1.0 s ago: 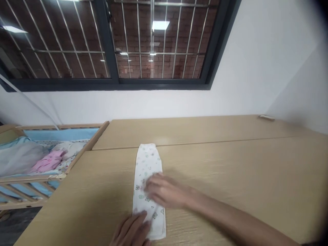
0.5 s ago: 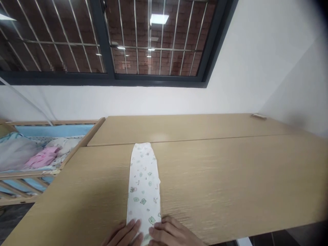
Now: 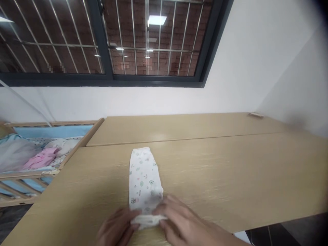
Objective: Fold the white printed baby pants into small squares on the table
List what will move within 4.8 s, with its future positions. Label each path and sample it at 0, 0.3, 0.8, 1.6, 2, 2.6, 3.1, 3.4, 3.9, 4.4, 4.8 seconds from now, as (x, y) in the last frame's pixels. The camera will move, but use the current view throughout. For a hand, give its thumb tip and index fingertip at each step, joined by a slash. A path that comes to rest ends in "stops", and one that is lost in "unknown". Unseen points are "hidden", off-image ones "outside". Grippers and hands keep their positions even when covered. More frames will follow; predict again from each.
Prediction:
white printed baby pants: (145, 188) (144, 173) (144, 166) (144, 166) (144, 166) (142, 157) (143, 153) (142, 152) (143, 154) (143, 153) (143, 151)
left hand: (134, 224)/(141, 215) (135, 160)/(136, 161) (136, 147)/(134, 147) (142, 184)/(145, 177) (137, 181)/(139, 178) (136, 167)/(136, 165) (134, 152)/(132, 152) (144, 154)/(139, 142) (139, 164)/(135, 150) (140, 161)/(139, 152) (137, 154)/(136, 151)
right hand: (165, 221)/(151, 217) (153, 160)/(150, 156) (148, 147)/(146, 145) (138, 159)/(133, 151) (142, 156)/(140, 150) (152, 157)/(150, 158) (151, 147)/(152, 144) (145, 153)/(143, 142) (148, 160)/(147, 147) (152, 158)/(146, 148) (149, 143)/(149, 134)

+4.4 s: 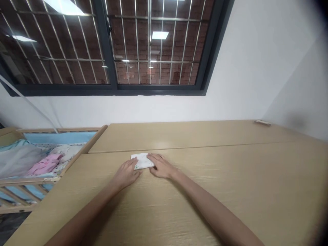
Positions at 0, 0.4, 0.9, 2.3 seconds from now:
left hand: (139, 169)/(139, 159) (136, 162)/(135, 159) (138, 169)/(136, 166) (136, 170)/(133, 174)
right hand: (151, 167)/(146, 155) (148, 151)/(149, 142) (144, 154)/(144, 147) (146, 160)/(146, 157)

